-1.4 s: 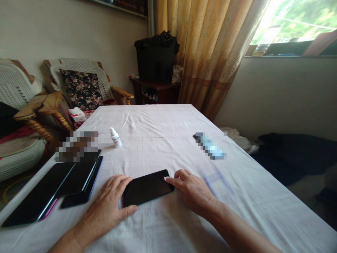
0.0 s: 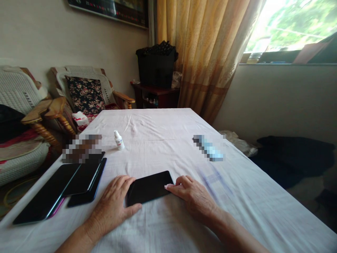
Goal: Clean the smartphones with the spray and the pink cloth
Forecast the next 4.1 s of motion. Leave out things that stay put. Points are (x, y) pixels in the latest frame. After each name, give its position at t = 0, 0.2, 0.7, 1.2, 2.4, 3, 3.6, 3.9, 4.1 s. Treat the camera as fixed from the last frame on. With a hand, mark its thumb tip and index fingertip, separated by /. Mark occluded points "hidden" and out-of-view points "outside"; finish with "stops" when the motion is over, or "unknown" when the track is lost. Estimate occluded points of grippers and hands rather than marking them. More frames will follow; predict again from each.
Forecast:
black smartphone: (150, 188) (150, 187) (151, 187) (155, 189) stops
small pink cloth: (167, 187) (169, 190) (172, 182) (170, 184) (168, 181) (168, 179) (168, 171) (169, 166) (165, 170)
left hand: (136, 201)/(135, 180) (137, 202)/(135, 180) (131, 203)/(136, 180) (145, 219)/(139, 187) (142, 213)/(142, 189) (144, 212)/(143, 189) stops
right hand: (179, 191)/(165, 187) (182, 194)/(166, 191) (188, 193)/(170, 183) (184, 196)/(168, 183) (182, 191)/(167, 181) (179, 186)/(166, 178) (179, 179)/(165, 172) (179, 174)/(167, 168) (175, 178)/(163, 171)

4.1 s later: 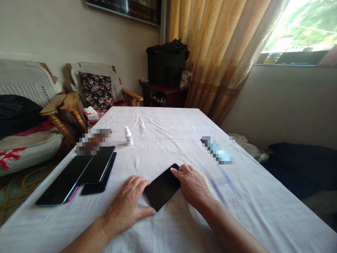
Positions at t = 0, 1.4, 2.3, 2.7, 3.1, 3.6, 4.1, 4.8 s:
small pink cloth: (173, 169) (178, 187) (175, 188) (177, 186) (170, 192) (174, 186) (177, 180) (172, 180)
right hand: (183, 178)/(171, 170) (192, 192)/(175, 187) (186, 198)/(173, 188) (190, 196)/(175, 185) (179, 200)/(168, 192) (184, 196)/(172, 186) (188, 190)/(176, 180) (182, 189)/(170, 180)

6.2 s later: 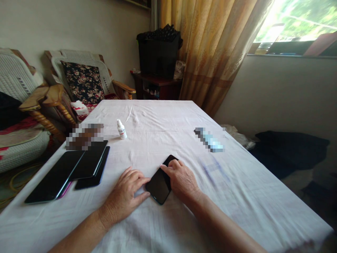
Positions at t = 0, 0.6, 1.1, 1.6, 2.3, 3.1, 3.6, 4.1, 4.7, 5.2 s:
black smartphone: (165, 179) (165, 179) (165, 179) (165, 179) (165, 179) (164, 175) (162, 164) (160, 166) stops
small pink cloth: (162, 166) (165, 187) (174, 176) (182, 163) (171, 155) (178, 160) (184, 156) (180, 155) (175, 166) (169, 178)
left hand: (147, 191)/(151, 182) (147, 191)/(151, 181) (147, 191)/(151, 181) (147, 191)/(151, 181) (147, 191)/(151, 181) (150, 195)/(153, 172) (152, 173)/(152, 155) (146, 168)/(159, 153) (144, 164)/(147, 150) (144, 165)/(148, 150)
right hand: (169, 172)/(160, 167) (175, 193)/(163, 187) (187, 184)/(172, 176) (193, 169)/(181, 163) (180, 159)/(169, 157) (185, 164)/(178, 160) (191, 157)/(185, 154) (188, 157)/(180, 156) (183, 171)/(173, 167) (175, 183)/(167, 179)

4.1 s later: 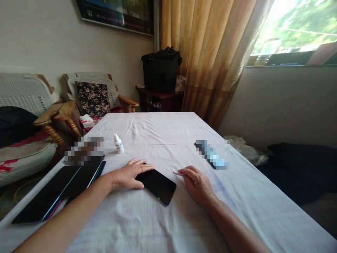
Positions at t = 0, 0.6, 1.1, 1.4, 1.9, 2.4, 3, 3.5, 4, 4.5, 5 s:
small pink cloth: (177, 173) (171, 186) (163, 200) (167, 196) (174, 184) (172, 183) (168, 187) (171, 184) (166, 194) (163, 199) (160, 197)
left hand: (140, 186)/(155, 170) (139, 182)/(144, 165) stops
right hand: (186, 175)/(177, 173) (180, 193)/(169, 187) (171, 207)/(161, 201) (174, 201)/(165, 197) (184, 189)/(173, 185) (183, 190)/(171, 185) (178, 194)/(166, 189) (182, 191)/(169, 185) (175, 200)/(163, 195) (170, 204)/(162, 203) (168, 204)/(158, 199)

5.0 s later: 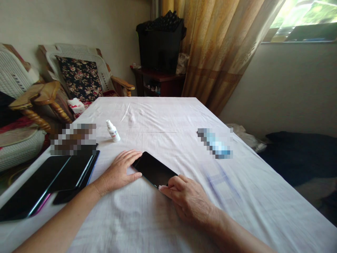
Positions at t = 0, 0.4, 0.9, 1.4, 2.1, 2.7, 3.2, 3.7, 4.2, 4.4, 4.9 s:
black smartphone: (155, 171) (155, 172) (155, 173) (155, 173) (156, 172) (156, 172) (156, 173) (156, 174) (159, 177) stops
small pink cloth: (161, 188) (166, 178) (172, 170) (177, 175) (166, 191) (173, 172) (166, 177) (165, 179) (170, 176) (169, 179) (166, 172)
right hand: (170, 195)/(159, 190) (177, 185)/(164, 178) (184, 178)/(171, 171) (189, 182)/(174, 176) (177, 195)/(165, 194) (185, 179)/(171, 173) (175, 183)/(163, 178) (176, 184)/(163, 179) (182, 182)/(168, 179) (182, 187)/(166, 180) (177, 177)/(163, 174)

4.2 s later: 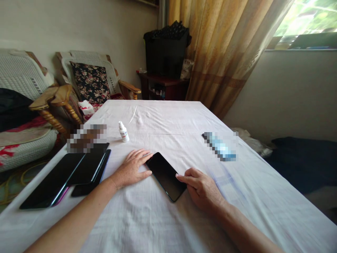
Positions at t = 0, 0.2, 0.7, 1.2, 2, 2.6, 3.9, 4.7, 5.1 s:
small pink cloth: (177, 176) (177, 178) (173, 172) (171, 170) (169, 173) (168, 176) (163, 190) (171, 176) (176, 171)
right hand: (189, 181)/(175, 178) (189, 186)/(174, 180) (184, 177)/(171, 174) (181, 173)/(169, 171) (180, 177)/(167, 174) (178, 180)/(165, 177) (168, 197)/(161, 195) (173, 185)/(169, 177) (178, 179)/(175, 173)

